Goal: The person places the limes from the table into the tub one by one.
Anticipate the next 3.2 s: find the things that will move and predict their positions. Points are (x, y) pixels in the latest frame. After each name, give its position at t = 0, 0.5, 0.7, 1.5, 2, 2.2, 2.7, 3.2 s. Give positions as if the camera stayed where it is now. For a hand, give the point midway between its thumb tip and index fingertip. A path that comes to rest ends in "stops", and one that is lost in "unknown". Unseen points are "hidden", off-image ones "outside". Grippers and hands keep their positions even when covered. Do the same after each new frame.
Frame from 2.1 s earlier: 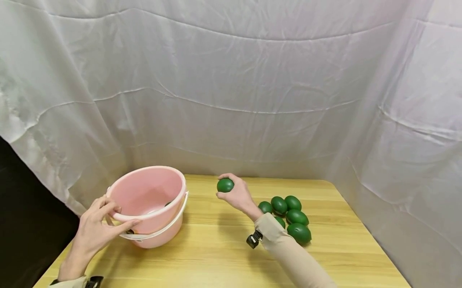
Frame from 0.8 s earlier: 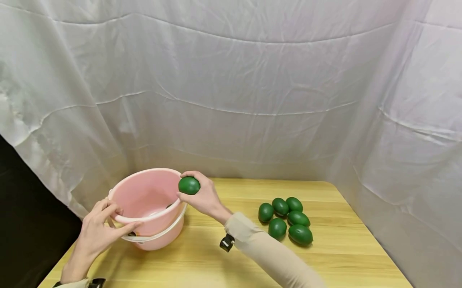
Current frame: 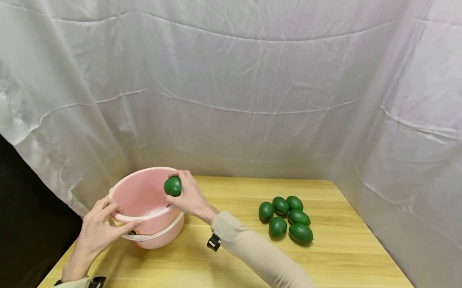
right hand: (169, 186) (166, 188) (165, 188) (166, 187) (173, 185) (180, 184) (204, 191) (225, 193)

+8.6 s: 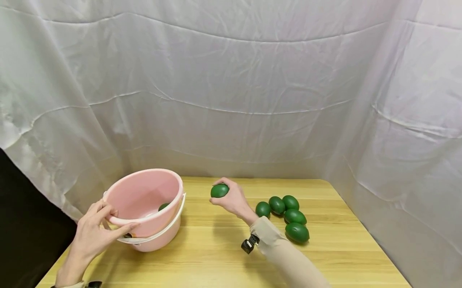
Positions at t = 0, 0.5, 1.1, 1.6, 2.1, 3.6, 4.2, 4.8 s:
green lime: (220, 191) (204, 185) (189, 184) (177, 185) (171, 188) (147, 215) stops
right hand: (212, 192) (196, 187) (184, 184) (175, 186) (166, 187) (162, 191) (173, 188) (192, 188)

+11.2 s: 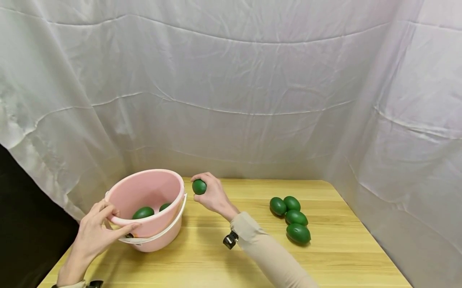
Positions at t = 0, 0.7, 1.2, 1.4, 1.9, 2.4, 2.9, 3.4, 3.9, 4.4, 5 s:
green lime: (200, 187) (186, 185) (178, 184) (174, 186) (169, 186) (166, 196) (152, 200) stops
right hand: (195, 188) (183, 184) (176, 185) (173, 186) (168, 186) (164, 187) (167, 187) (176, 186) (185, 186) (200, 190) (231, 191)

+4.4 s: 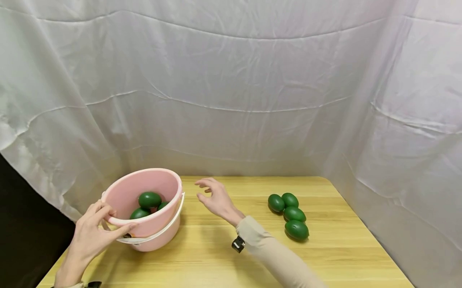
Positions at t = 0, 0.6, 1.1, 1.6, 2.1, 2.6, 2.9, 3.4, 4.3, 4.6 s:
green lime: (297, 230) (297, 230) (297, 230) (297, 230) (297, 230) (294, 234) (289, 233) (277, 217) (258, 198) (252, 197)
right hand: (198, 189) (229, 189) (257, 194) (282, 207) (295, 224) (292, 234) (286, 233) (271, 218) (252, 198) (246, 198)

